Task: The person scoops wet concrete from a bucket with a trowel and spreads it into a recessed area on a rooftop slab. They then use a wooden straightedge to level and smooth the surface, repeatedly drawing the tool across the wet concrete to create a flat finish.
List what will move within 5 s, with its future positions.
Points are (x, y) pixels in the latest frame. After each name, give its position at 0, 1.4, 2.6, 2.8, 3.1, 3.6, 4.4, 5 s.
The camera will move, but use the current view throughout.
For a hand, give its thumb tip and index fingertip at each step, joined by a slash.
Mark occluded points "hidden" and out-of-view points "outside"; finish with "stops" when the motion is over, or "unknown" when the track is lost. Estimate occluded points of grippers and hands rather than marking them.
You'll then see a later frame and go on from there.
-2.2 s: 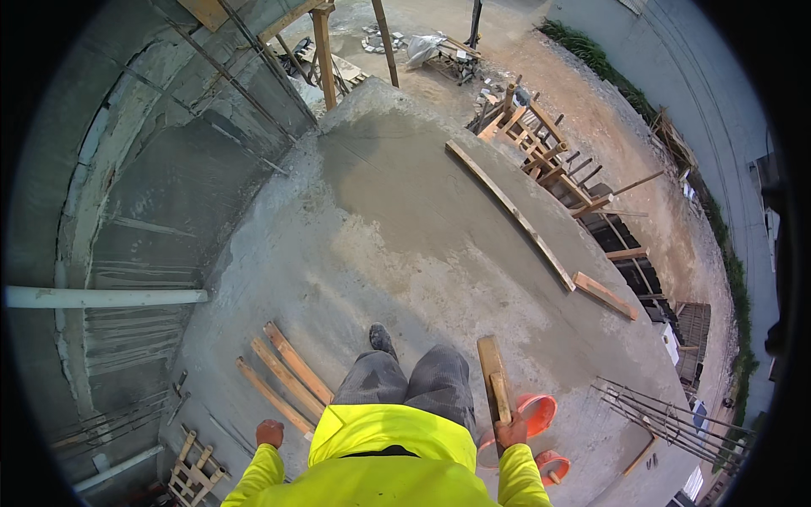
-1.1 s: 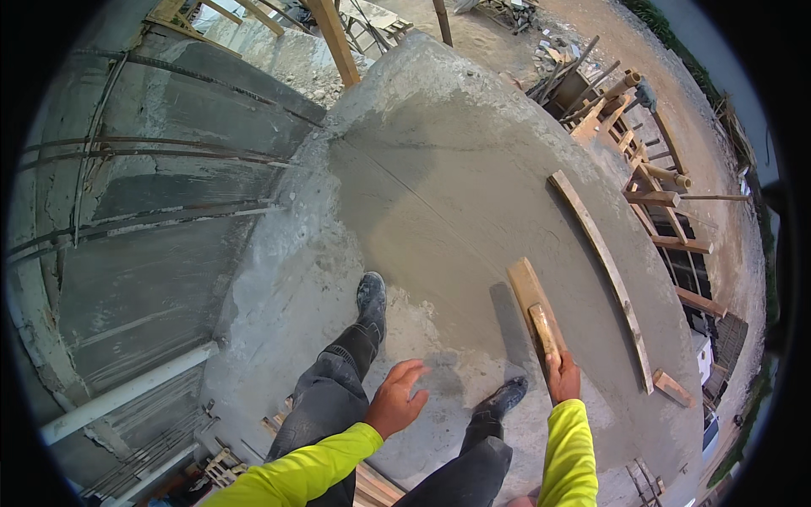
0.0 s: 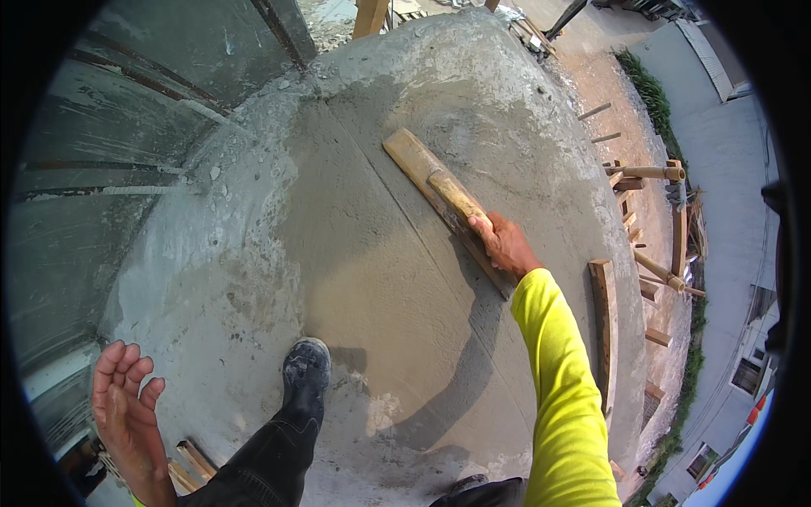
wooden hand float: (446, 203) (506, 351) (548, 417) (548, 417) (548, 417) (548, 417) (560, 381) (531, 353)
long wooden straightedge: (606, 349) (606, 349) (590, 450) (566, 486) outside outside outside outside
left hand: (108, 386)/(115, 348) (158, 394)/(150, 373) (276, 169)/(283, 131) (503, 214)/(516, 173) (597, 247)/(625, 253) (597, 329)/(627, 331) (240, 403)/(221, 364) (237, 444)/(217, 408)
right hand: (480, 215)/(488, 229) (519, 379)/(522, 369) (593, 462)/(610, 458) outside outside outside (557, 406)/(566, 392) (535, 376)/(546, 350)

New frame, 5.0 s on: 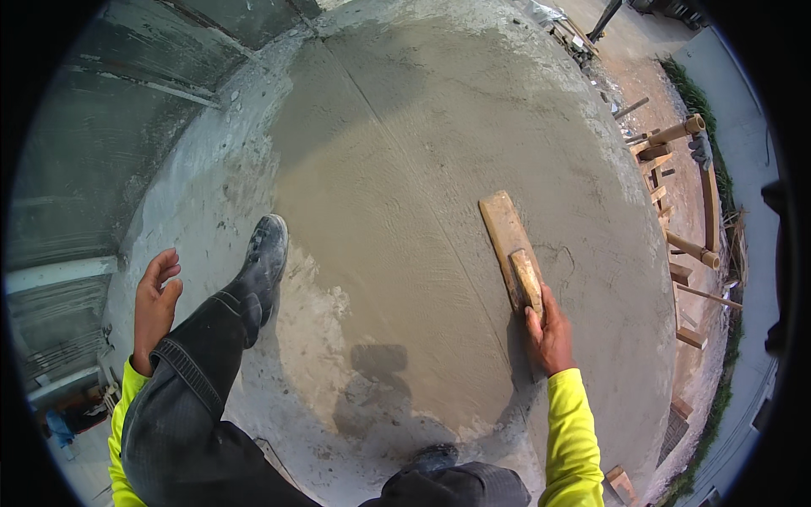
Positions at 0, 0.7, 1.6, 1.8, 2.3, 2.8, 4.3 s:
wooden hand float: (520, 276) (580, 239) (378, 124) (371, 133) (374, 131) (366, 136) (346, 152)
left hand: (172, 284)/(171, 250) (170, 278)/(169, 249) (182, 289)/(182, 253) (181, 288)/(180, 253) (178, 288)/(178, 251) (176, 285)/(176, 250) (274, 137)/(237, 131)
right hand: (524, 308)/(540, 278) (575, 263)/(588, 247) (377, 133)/(394, 112) (369, 145)/(387, 123) (370, 147)/(390, 131) (361, 153)/(378, 136) (319, 193)/(353, 179)

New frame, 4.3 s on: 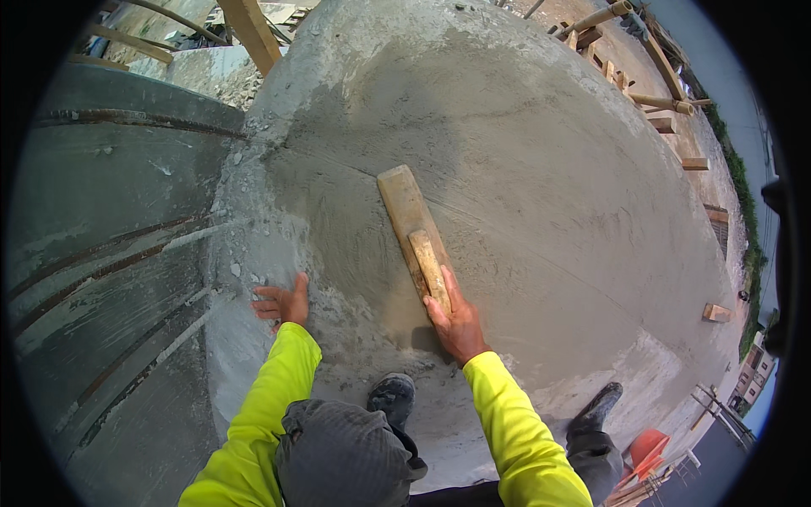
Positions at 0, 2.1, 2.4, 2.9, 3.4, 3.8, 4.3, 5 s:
wooden hand float: (421, 251) (448, 309) (555, 333) (562, 332) (511, 333) (524, 319) (456, 326) (607, 378)
left hand: (302, 271)/(254, 291) (286, 267)/(242, 281) (279, 260)/(238, 277) (276, 257)/(237, 270) (281, 255)/(239, 269) unknown
right hand: (431, 305)/(447, 271) (460, 351)/(474, 315) (535, 354)/(555, 342) (546, 358)/(565, 346) (514, 371)/(534, 351) (525, 354)/(546, 337) (469, 366)/(487, 337) (610, 377)/(604, 384)

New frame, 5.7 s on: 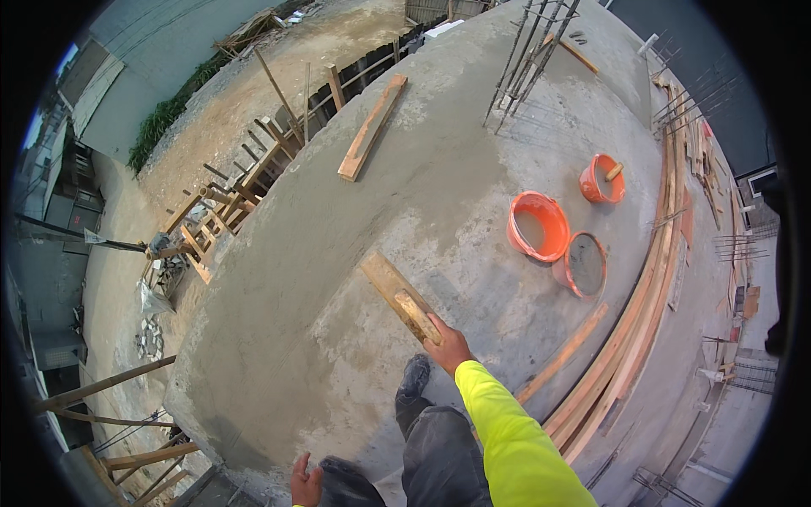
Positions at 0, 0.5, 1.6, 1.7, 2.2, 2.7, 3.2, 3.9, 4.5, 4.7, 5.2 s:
wooden hand float: (405, 304) (432, 276) (470, 220) (430, 211) (432, 192) (451, 189) (485, 206) (568, 277) (564, 444) (593, 408) (656, 295)
left hand: (319, 470)/(306, 454) (439, 339)/(430, 317) (433, 249)/(419, 238) (437, 248)/(422, 237) (437, 240)/(423, 229) (440, 248)/(425, 238) (434, 250)/(418, 243) (414, 264)/(401, 244) (490, 230)/(473, 211) (519, 198)/(498, 183) (572, 96)/(557, 94)
right hand: (425, 339)/(431, 312) (442, 304)/(449, 287) (463, 231)/(468, 228) (445, 227)/(450, 219) (447, 208)/(453, 200) (456, 201)/(461, 199) (476, 220)/(482, 217) (571, 302)/(569, 301) (566, 463)/(560, 465) (594, 428)/(587, 437) (656, 305)/(651, 319)

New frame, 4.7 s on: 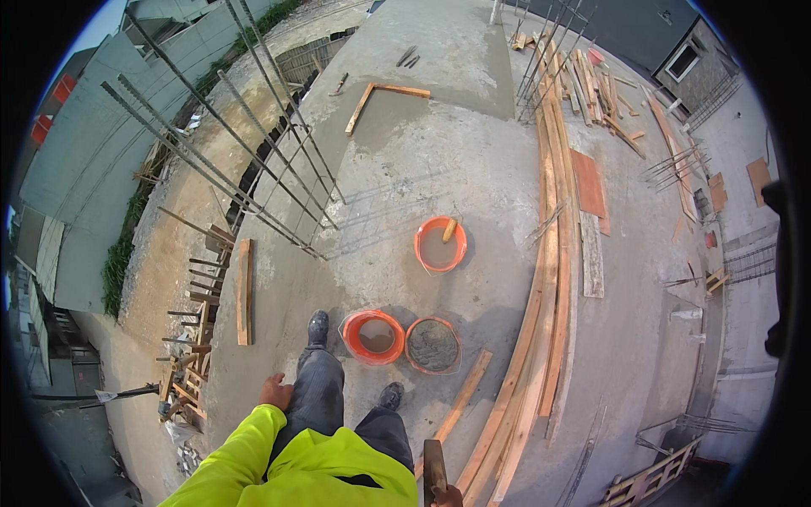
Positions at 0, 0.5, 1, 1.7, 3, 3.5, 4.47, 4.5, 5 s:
wooden hand float: (435, 474) (455, 391) (468, 239) (472, 73) (409, 103) (394, 111) (407, 107) (406, 106) (405, 114)
left hand: (290, 387)/(282, 375) (318, 256)/(315, 251) (359, 155)/(358, 155) (357, 144)/(350, 153) (354, 120)/(350, 118) (354, 121)/(350, 120) (338, 134)/(332, 132) (337, 134)/(331, 133) (357, 158)/(348, 160)
right hand: (431, 490)/(436, 493) (442, 410)/(446, 417) (462, 259)/(468, 271) (479, 75)/(481, 78) (416, 102)/(416, 100) (409, 111)/(407, 109) (412, 109)/(413, 105) (411, 111)/(411, 106) (413, 118)/(411, 116)

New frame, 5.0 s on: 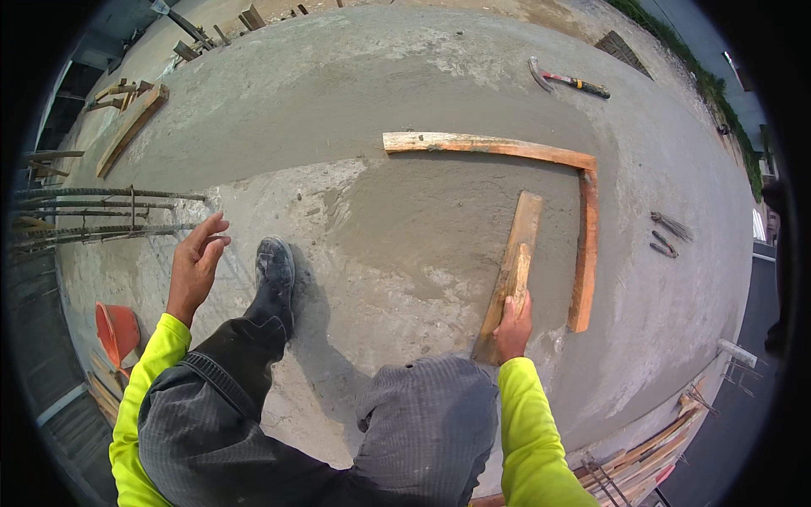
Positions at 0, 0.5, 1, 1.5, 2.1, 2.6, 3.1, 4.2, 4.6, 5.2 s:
wooden hand float: (512, 276) (464, 261) (387, 294) (455, 316) (496, 268) (509, 274) (461, 272) (511, 334) (511, 343) (519, 337)
left hand: (221, 242)/(223, 213) (228, 365)/(232, 355) (185, 389)/(188, 393) (334, 308)/(333, 333) (399, 238)/(386, 214) (281, 235)/(278, 202) (253, 248)/(249, 220) (189, 403)/(194, 404) (166, 385)/(173, 393) (482, 317)/(476, 280)
right hand: (497, 306)/(512, 292) (479, 280)/(487, 259) (409, 319)/(416, 292) (471, 346)/(481, 323) (511, 306)/(526, 280) (499, 290)/(521, 265) (477, 301)/(494, 272) (509, 357)/(516, 358) (508, 372)/(514, 370) (520, 351)/(534, 338)

